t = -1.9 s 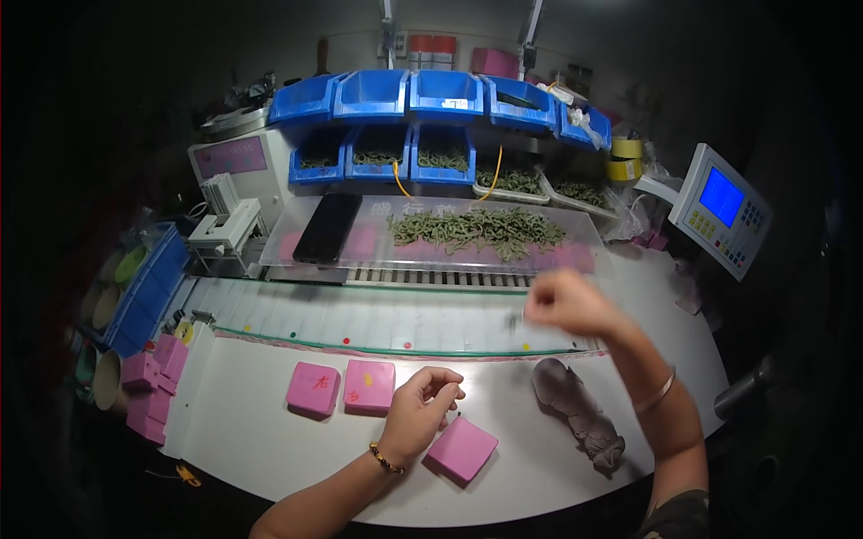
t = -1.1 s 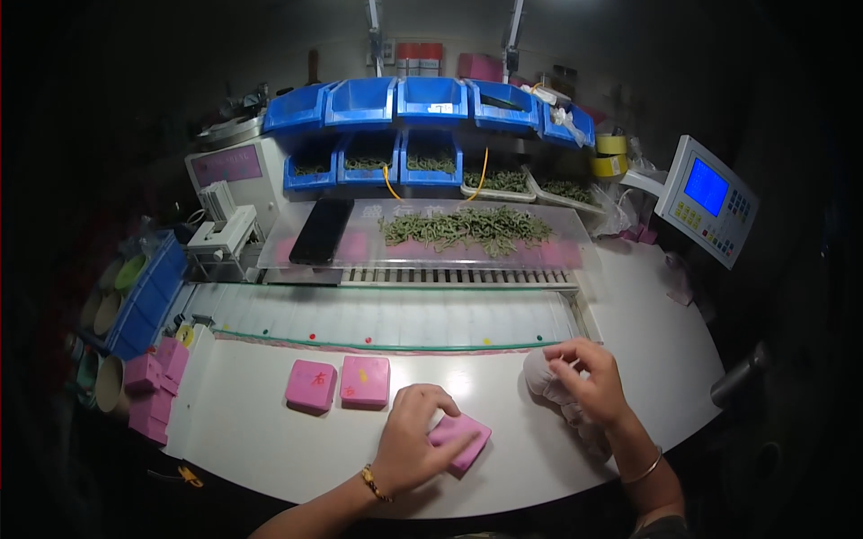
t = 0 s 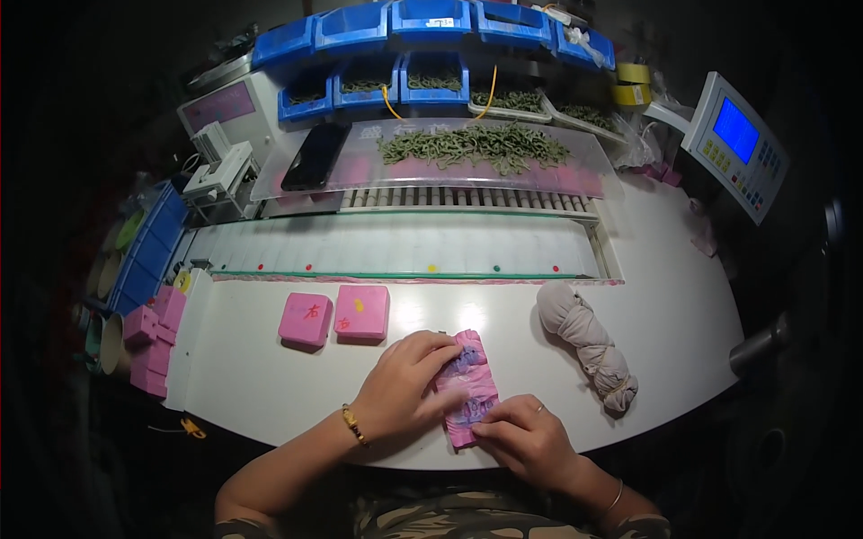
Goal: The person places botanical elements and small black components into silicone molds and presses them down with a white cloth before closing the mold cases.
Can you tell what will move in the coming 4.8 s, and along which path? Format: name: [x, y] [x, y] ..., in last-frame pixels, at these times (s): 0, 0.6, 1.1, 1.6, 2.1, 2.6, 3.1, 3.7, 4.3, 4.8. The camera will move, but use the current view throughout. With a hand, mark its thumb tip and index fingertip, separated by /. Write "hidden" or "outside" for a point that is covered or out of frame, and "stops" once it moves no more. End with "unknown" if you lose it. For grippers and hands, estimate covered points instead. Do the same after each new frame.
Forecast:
plain pink silicone mold: [467, 388] [467, 387] [465, 390] [462, 393] [460, 383] [458, 363] [454, 359] [378, 295] [306, 226] [242, 232]
knotted white cloth pouch: [587, 344] [588, 336] [529, 376] [509, 348] [584, 340] [600, 354] stops
left hand: [457, 390]/[454, 348] [458, 443]/[448, 341] unknown
right hand: [485, 441]/[483, 429] [576, 338]/[586, 284] [539, 397]/[501, 371] [514, 368]/[469, 339] [582, 348]/[556, 309] [488, 369]/[484, 335] [478, 366]/[484, 339] [468, 361]/[461, 342] [500, 406]/[493, 385] [488, 408]/[487, 387]

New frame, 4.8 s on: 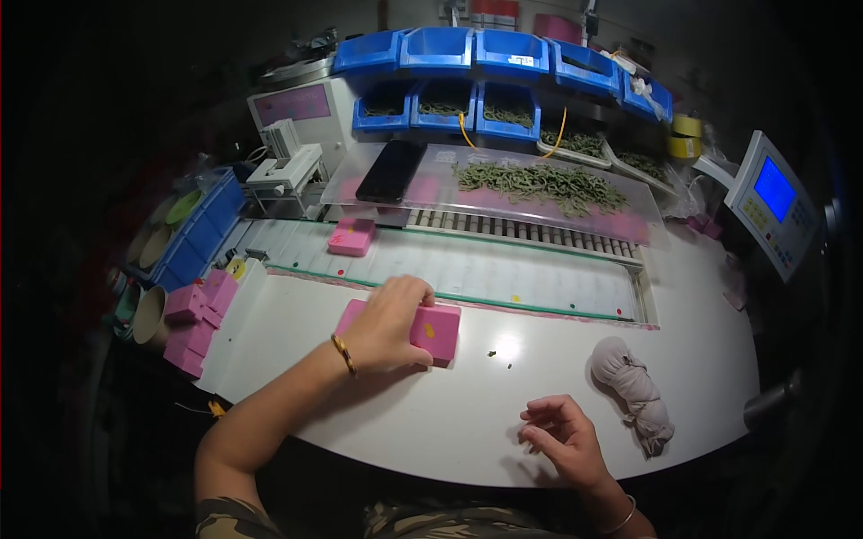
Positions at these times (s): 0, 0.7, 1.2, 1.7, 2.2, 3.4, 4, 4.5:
pink silicone mold with yellow mark: [431, 334] [510, 411] [509, 415] [505, 414] [506, 416] [506, 411] [505, 408] [524, 409]
small dark green branched sprig: hidden hidden [505, 394] [497, 401] [497, 404] [499, 401] [501, 400] [550, 329]
left hand: [432, 358]/[428, 309] [505, 417]/[520, 397] [495, 375]/[501, 368] [492, 380]/[502, 378] [496, 377]/[508, 378] [491, 367]/[500, 367] [486, 358]/[493, 355] [524, 429]/[527, 405]
right hand: [527, 431]/[529, 411] [526, 420]/[523, 406] [507, 459]/[528, 457] [521, 412]/[509, 379] [520, 414]/[508, 390] [513, 406]/[516, 396] [520, 404]/[521, 395] [570, 329]/[563, 324]

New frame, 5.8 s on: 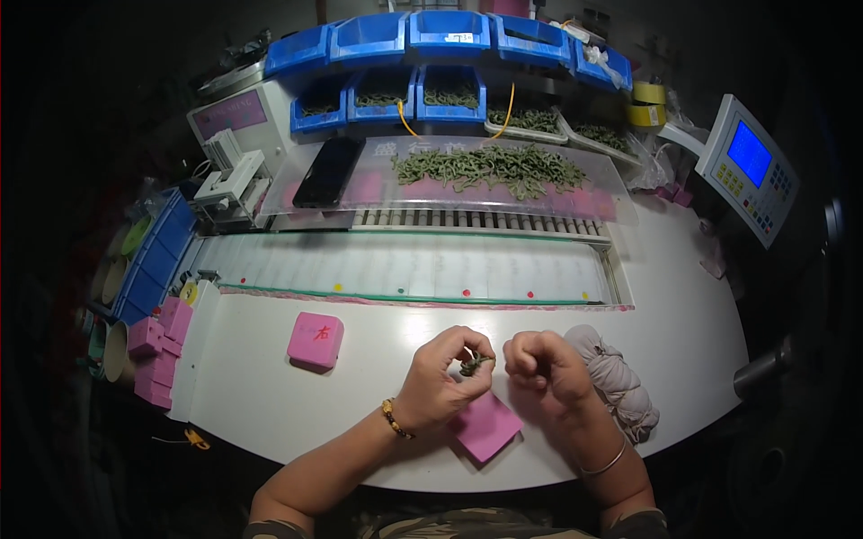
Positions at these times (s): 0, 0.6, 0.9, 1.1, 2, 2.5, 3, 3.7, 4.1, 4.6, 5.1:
small dark green branched sprig: [472, 364] [475, 347] [478, 352] [485, 344] [476, 341] [474, 347] [475, 350] [474, 351] [477, 356] [484, 365] [523, 335]
left hand: [489, 364]/[487, 354] [484, 355]/[488, 337] [487, 359]/[492, 341] [493, 361]/[487, 309] [488, 357]/[474, 304] [480, 356]/[467, 307] [482, 358]/[470, 305] [475, 360]/[469, 304] [475, 361]/[472, 307] [475, 363]/[478, 318] [457, 355]/[448, 306]
right hand: [525, 348]/[528, 365] [498, 355]/[499, 352] [500, 353]/[499, 349] [506, 348]/[506, 347] [491, 359]/[495, 350] [495, 356]/[496, 342] [498, 354]/[501, 351] [502, 358]/[502, 344] [496, 355]/[493, 343] [499, 354]/[493, 351] [534, 325]/[534, 321]

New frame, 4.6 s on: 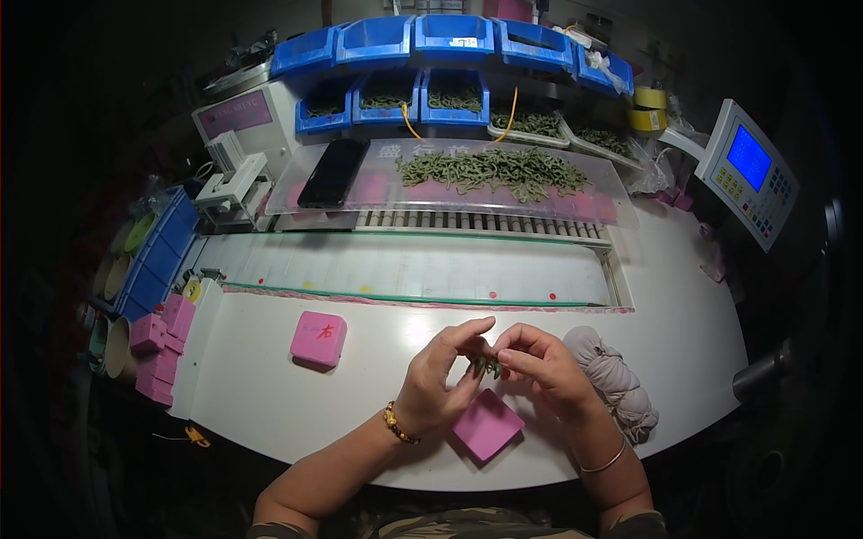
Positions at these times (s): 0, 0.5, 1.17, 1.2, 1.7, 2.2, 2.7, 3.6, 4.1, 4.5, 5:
pink silicone mold with yellow mark: [487, 424] [487, 424] [487, 424] [487, 424] [488, 416] [475, 405] [474, 416] stops
knotted white cloth pouch: [614, 383] [614, 383] [614, 383] [614, 383] [614, 383] [614, 383] [614, 383] [577, 393] [531, 435] [528, 390] [517, 409]
small dark green branched sprig: [487, 365] [525, 336] hidden hidden hidden hidden hidden hidden hidden hidden hidden
left hand: [478, 363]/[481, 319] [460, 355]/[452, 306] [473, 358]/[468, 322] [472, 358]/[467, 324] [491, 440]/[479, 414] [467, 370]/[462, 353] [462, 466]/[469, 372] [461, 469]/[448, 363] [465, 471]/[452, 362] [463, 467]/[445, 354] [465, 467]/[445, 354]
right hand: [501, 354]/[495, 352] [536, 327]/[536, 323] [605, 265]/[595, 258] [601, 286]/[591, 279] [526, 421]/[543, 369] [497, 456]/[493, 438] [496, 468]/[490, 459] [582, 405]/[569, 371] [530, 445]/[493, 425] [524, 412]/[487, 386] [504, 414]/[464, 397]

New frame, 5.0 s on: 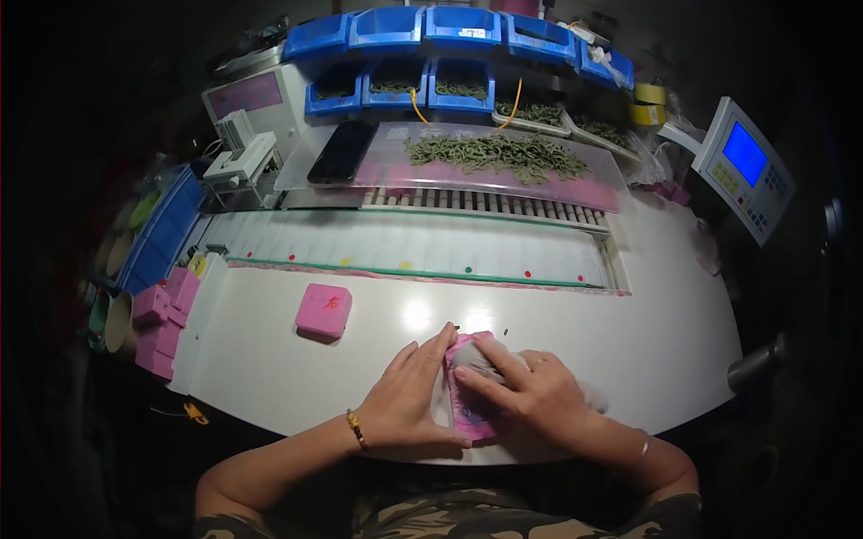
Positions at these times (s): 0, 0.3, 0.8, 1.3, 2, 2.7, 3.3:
pink silicone mold with yellow mark: [473, 387] [479, 386] [478, 376] [464, 361] [482, 400] [481, 388] [480, 379]
knotted white cloth pouch: [519, 377] [578, 355] [594, 362] stops
left hand: [466, 442]/[448, 327] [470, 443]/[453, 333] [481, 431]/[456, 333] [427, 377]/[446, 343] [470, 390]/[471, 380] [464, 404]/[465, 371] [480, 401]/[478, 365]
right hand: [505, 387]/[467, 367] [566, 359]/[550, 331] [496, 415]/[513, 396] [516, 394]/[513, 369] [501, 415]/[502, 374] [490, 410]/[498, 379] [509, 391]/[512, 352]

